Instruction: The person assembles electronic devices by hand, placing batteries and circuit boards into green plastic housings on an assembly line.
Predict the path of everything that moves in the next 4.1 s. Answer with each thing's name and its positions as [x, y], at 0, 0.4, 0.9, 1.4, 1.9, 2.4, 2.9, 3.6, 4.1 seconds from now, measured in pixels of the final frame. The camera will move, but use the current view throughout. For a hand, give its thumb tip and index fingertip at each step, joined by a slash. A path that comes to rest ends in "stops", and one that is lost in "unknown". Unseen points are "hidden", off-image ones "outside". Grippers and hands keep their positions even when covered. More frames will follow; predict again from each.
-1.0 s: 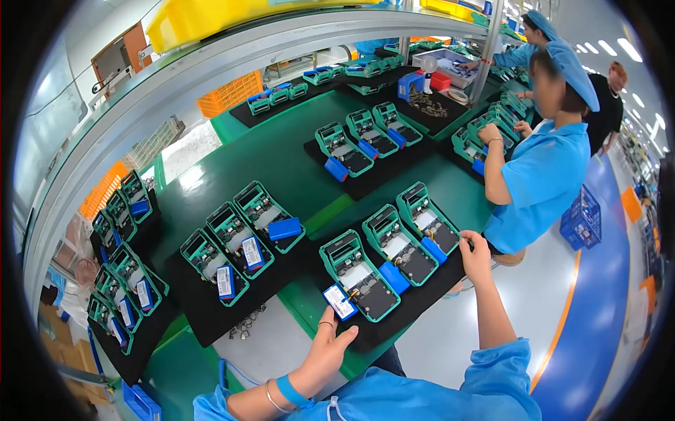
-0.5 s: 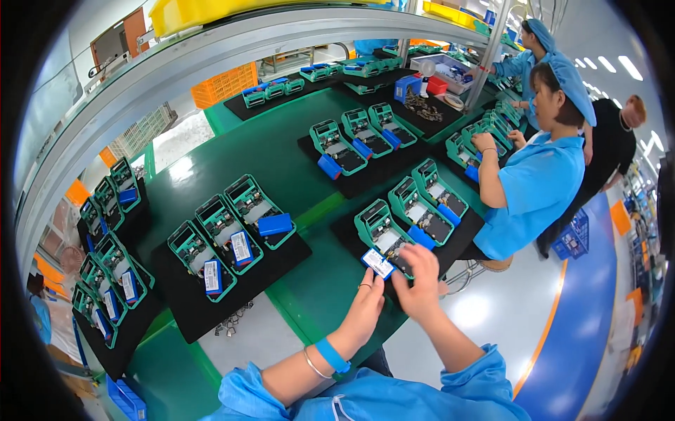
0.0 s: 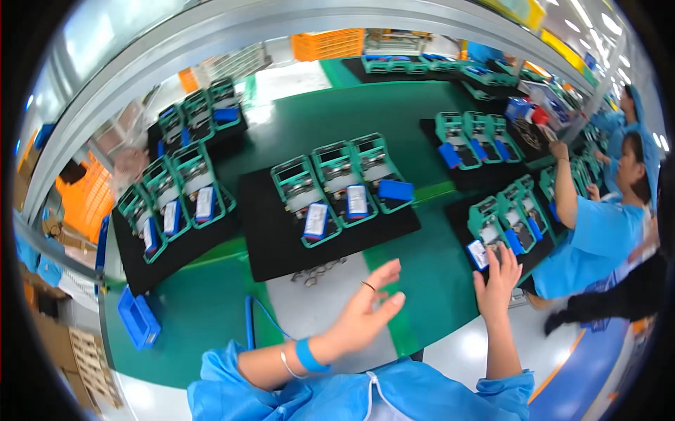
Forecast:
black tray with three green housings: [504, 224] [479, 222] stops
blue battery pack: [315, 221] [315, 221] [315, 221] [315, 221] [315, 214] [273, 229] [262, 222] [241, 231] [241, 231]
left hand: [398, 296]/[396, 261] [324, 257]/[310, 216] [294, 260]/[289, 247] [297, 272]/[292, 262] [333, 239]/[334, 204] [305, 249]/[294, 219] [329, 250]/[324, 223] stops
right hand: [476, 274]/[486, 250] [359, 287]/[355, 272] [329, 296]/[314, 263] [349, 310]/[331, 285] [358, 299]/[349, 292] [372, 307]/[366, 301] [344, 250]/[340, 246] [329, 201]/[323, 197] [328, 196]/[323, 194]

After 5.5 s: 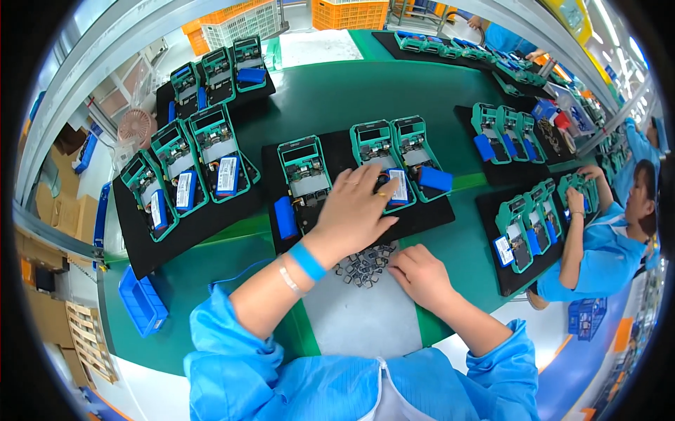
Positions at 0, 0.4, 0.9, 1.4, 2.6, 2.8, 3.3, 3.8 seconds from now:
green plastic device housing: [381, 161] [379, 162] [377, 165] [372, 170] [370, 169] [373, 165] [364, 171] [356, 173]
blue battery pack: [398, 186] [384, 190] [364, 189] [346, 187] [346, 182] [345, 181] [340, 192] [335, 202]
left hand: [389, 218]/[394, 178] [385, 211]/[387, 179] [394, 215]/[393, 180] [385, 222]/[389, 189] [382, 222]/[384, 191] [385, 218]/[387, 186] [383, 223]/[383, 187] [441, 194]/[442, 174]
right hand: [395, 272]/[393, 264] [399, 282]/[397, 277] [407, 244]/[408, 241] [389, 175]/[388, 173] [385, 211]/[387, 207] [385, 280]/[383, 275] [394, 289]/[389, 284] [379, 296]/[378, 290]

